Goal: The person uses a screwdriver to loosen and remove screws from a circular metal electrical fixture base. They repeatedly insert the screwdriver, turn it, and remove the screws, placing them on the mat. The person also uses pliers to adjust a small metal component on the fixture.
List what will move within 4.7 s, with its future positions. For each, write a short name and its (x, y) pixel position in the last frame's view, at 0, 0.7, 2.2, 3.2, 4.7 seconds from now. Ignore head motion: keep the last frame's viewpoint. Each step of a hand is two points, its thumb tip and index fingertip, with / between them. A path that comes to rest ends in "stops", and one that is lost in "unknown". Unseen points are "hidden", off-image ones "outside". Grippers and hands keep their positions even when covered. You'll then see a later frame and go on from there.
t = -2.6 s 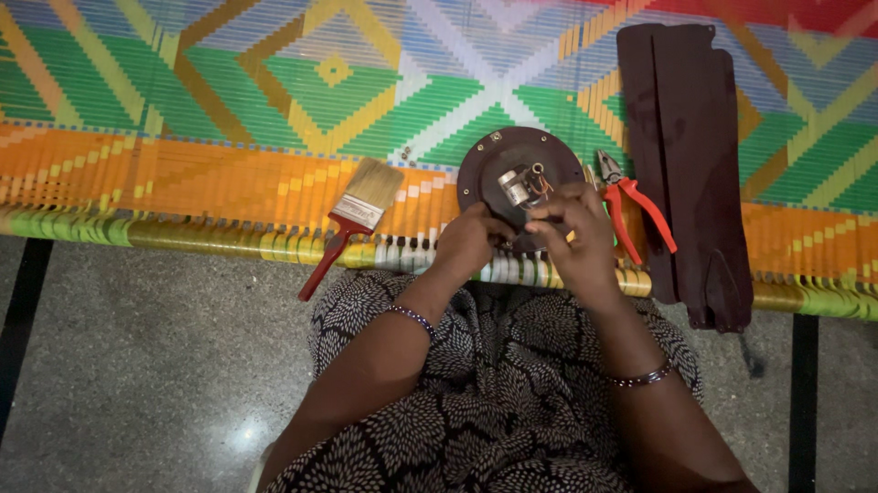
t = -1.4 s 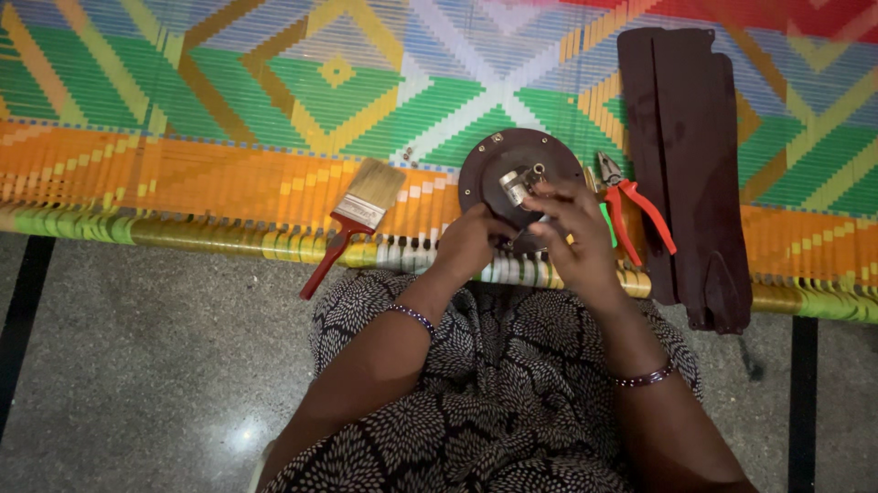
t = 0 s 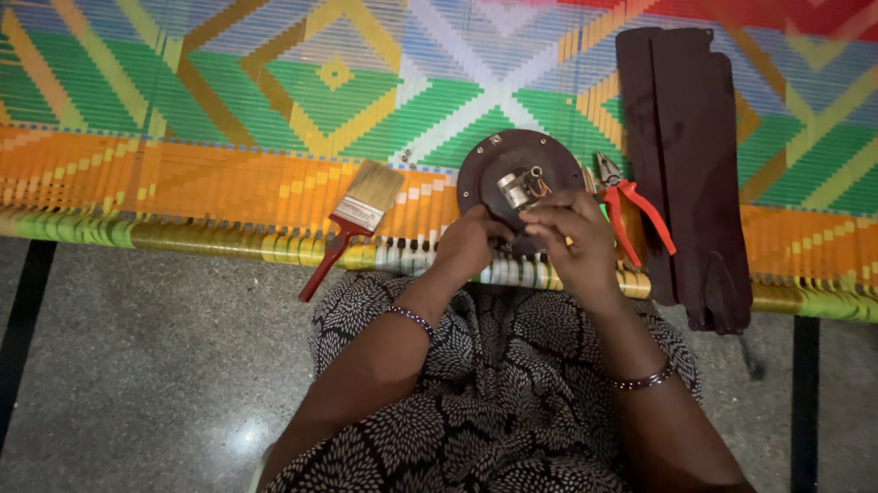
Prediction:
right hand: (532, 229)/(525, 211) (527, 231)/(532, 204) (540, 217)/(530, 199) (537, 220)/(535, 204) (481, 332)/(474, 328)

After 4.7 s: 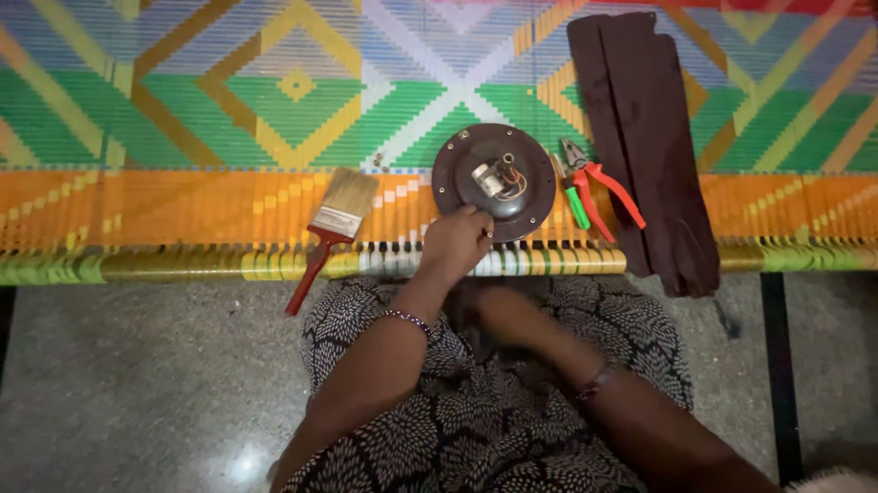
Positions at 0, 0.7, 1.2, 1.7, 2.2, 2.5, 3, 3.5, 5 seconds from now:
black-handled screwdriver: hidden (560, 209) (566, 203) (562, 202) (564, 205) (567, 203) (571, 203) (566, 204) (580, 196)
small metal screw: hidden hidden hidden hidden (438, 201) (407, 201) (369, 150) hidden hidden
left hand: (487, 238)/(486, 231) (501, 249)/(482, 231) (486, 244)/(486, 240) (494, 235)/(486, 233) (447, 203)/(451, 194) (405, 190)/(415, 189) (391, 150)/(386, 143) (387, 165)/(393, 164) (443, 171)/(437, 157)
right hand: (471, 325)/(464, 323) (581, 185)/(577, 179) (593, 176)/(587, 173) (595, 175)/(587, 173) (594, 181)/(588, 175) (598, 179)/(589, 176) (600, 177)/(591, 174) (600, 178)/(590, 173) (623, 171)/(611, 168)

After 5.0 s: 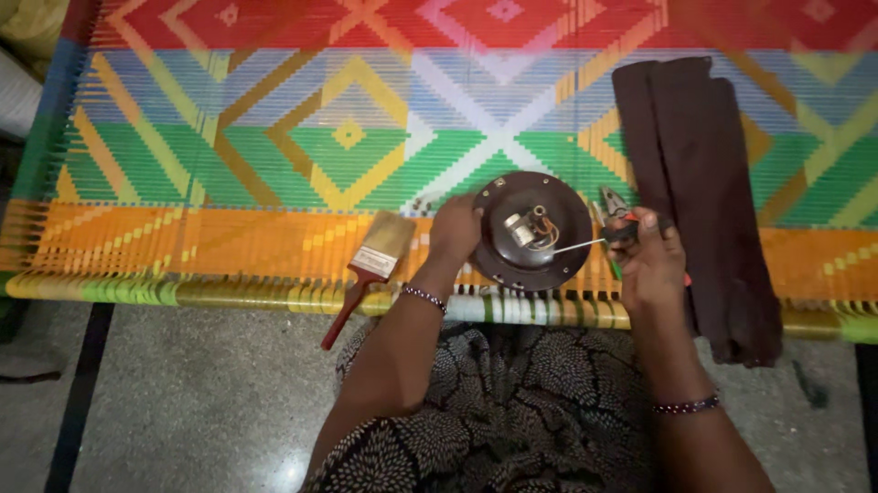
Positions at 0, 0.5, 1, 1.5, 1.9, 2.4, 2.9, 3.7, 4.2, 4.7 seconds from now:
black-handled screwdriver: (608, 238) (607, 227) (613, 226) (583, 237) (553, 259) (554, 254) (550, 256) (553, 257) (550, 256) (541, 259)
small metal screw: (499, 182) (476, 202) (482, 250) (486, 254) (492, 259) (515, 281) (515, 278) (519, 277) stops
left hand: (479, 211)/(474, 198) (477, 240)/(467, 235) (520, 281)/(518, 281) (478, 244)/(480, 239) (484, 233)/(483, 228) (490, 266)/(477, 270) (489, 227)/(484, 223) (491, 226)/(489, 217) stops
right hand: (649, 215)/(640, 212) (651, 208)/(642, 205) (660, 204)/(645, 203) (614, 226)/(613, 212) (564, 257)/(568, 237) (566, 251)/(572, 230) (555, 253)/(563, 237) (557, 255)/(564, 240) (552, 255)/(559, 240) (542, 261)/(542, 238)

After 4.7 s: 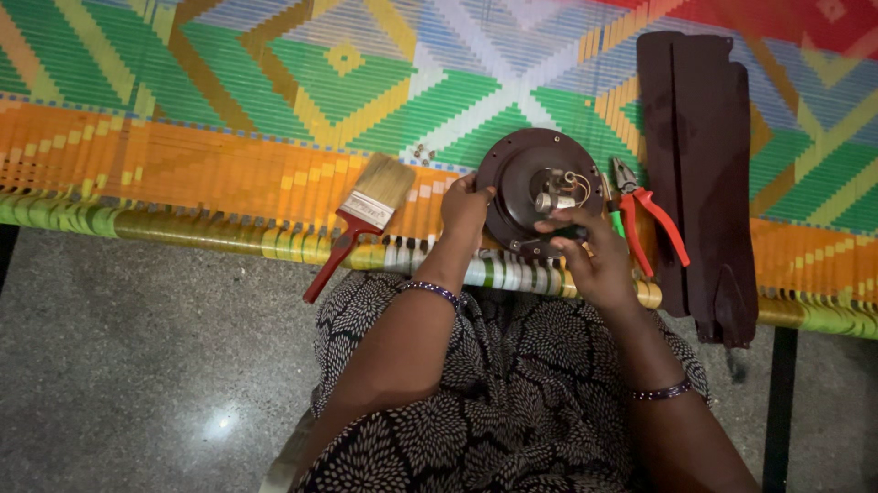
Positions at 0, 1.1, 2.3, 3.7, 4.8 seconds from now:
black-handled screwdriver: (556, 236) (539, 232) (539, 226) (550, 229) (543, 225)
left hand: (492, 187)/(483, 175) (494, 240)/(506, 230) (497, 242)/(512, 236) (496, 243)/(506, 233) (506, 246)/(507, 233)
right hand: (556, 238)/(560, 213) (547, 236)/(559, 218) (544, 232)/(552, 211) (558, 229)/(563, 210) (568, 222)/(566, 206)

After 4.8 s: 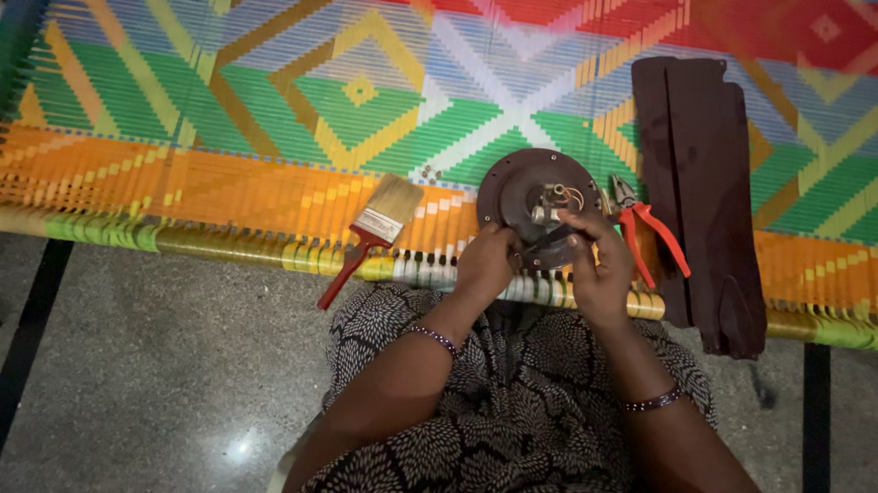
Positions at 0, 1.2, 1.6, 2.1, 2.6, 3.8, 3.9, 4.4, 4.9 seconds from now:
right hand: (572, 237)/(569, 221) (567, 237)/(569, 227) (572, 237)/(567, 221) (566, 242)/(556, 224) (563, 242)/(560, 220) (559, 245)/(564, 225) stops

